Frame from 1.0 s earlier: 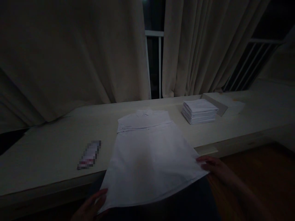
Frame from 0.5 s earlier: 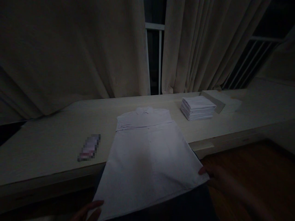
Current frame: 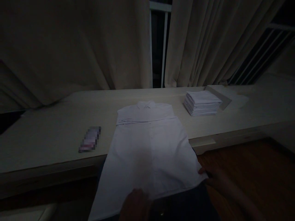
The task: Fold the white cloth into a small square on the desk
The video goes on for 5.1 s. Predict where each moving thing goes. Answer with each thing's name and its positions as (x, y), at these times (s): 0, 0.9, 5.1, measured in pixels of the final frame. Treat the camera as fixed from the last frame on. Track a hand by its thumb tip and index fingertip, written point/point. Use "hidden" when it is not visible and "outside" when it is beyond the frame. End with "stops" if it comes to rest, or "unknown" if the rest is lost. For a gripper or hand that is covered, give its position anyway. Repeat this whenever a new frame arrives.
white shirt: (147, 149) (147, 148) (142, 123)
left hand: (146, 203)/(148, 198) (151, 197)/(156, 192) (117, 106)/(112, 110)
right hand: (205, 181)/(200, 175) (204, 186)/(194, 172) (167, 102)/(169, 101)

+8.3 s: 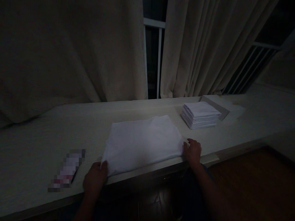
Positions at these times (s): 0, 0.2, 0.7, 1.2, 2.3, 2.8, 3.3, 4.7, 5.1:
right hand: (185, 143)/(187, 140) (158, 159)/(156, 151) (151, 175)/(152, 158) (180, 153)/(184, 144) (159, 162)/(162, 150) (143, 161)/(144, 150) (139, 133)/(143, 127) (101, 141)/(108, 133) unknown

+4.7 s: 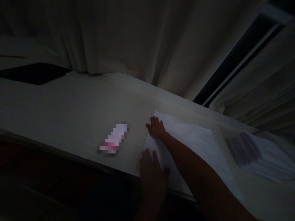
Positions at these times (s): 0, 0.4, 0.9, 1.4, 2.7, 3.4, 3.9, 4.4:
left hand: (166, 166)/(155, 152) (167, 167)/(155, 152) (166, 166)/(154, 152) (169, 167)/(157, 151) (241, 215)/(245, 197) (243, 218)/(255, 199) (241, 209)/(251, 192) (239, 214)/(244, 195)

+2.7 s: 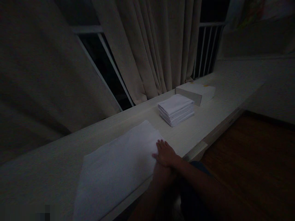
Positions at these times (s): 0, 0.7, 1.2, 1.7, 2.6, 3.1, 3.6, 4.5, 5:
left hand: (177, 168)/(175, 153) (176, 171)/(174, 151) (174, 166)/(171, 148) (173, 172)/(170, 155) (140, 209)/(141, 178) (140, 206)/(141, 179) (140, 206)/(142, 179) (140, 207)/(141, 178) (114, 173)/(113, 163)
right hand: (152, 155)/(157, 143) (142, 133)/(149, 126) (141, 126)/(146, 120) (125, 160)/(126, 149) (108, 161)/(110, 150) (93, 200)/(87, 192) (94, 181)/(92, 168) (119, 160)/(118, 149) (142, 169)/(142, 156)

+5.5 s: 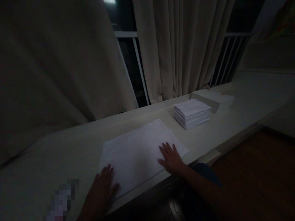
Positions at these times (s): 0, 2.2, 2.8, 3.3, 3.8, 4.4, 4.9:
white shirt: (138, 155) (135, 191) (138, 166) (140, 155) (143, 160) (142, 162) (140, 162)
right hand: (160, 160)/(161, 146) (205, 146)/(203, 143) unknown

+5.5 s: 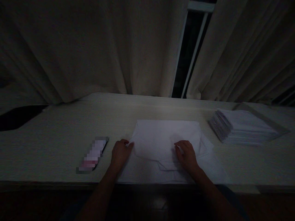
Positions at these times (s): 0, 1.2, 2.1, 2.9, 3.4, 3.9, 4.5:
left hand: (132, 143)/(128, 142) (137, 141)/(135, 141) (138, 138)/(140, 140) (134, 141)/(132, 137) (135, 137)/(133, 128) (146, 147)/(141, 136) (138, 132)/(133, 130)

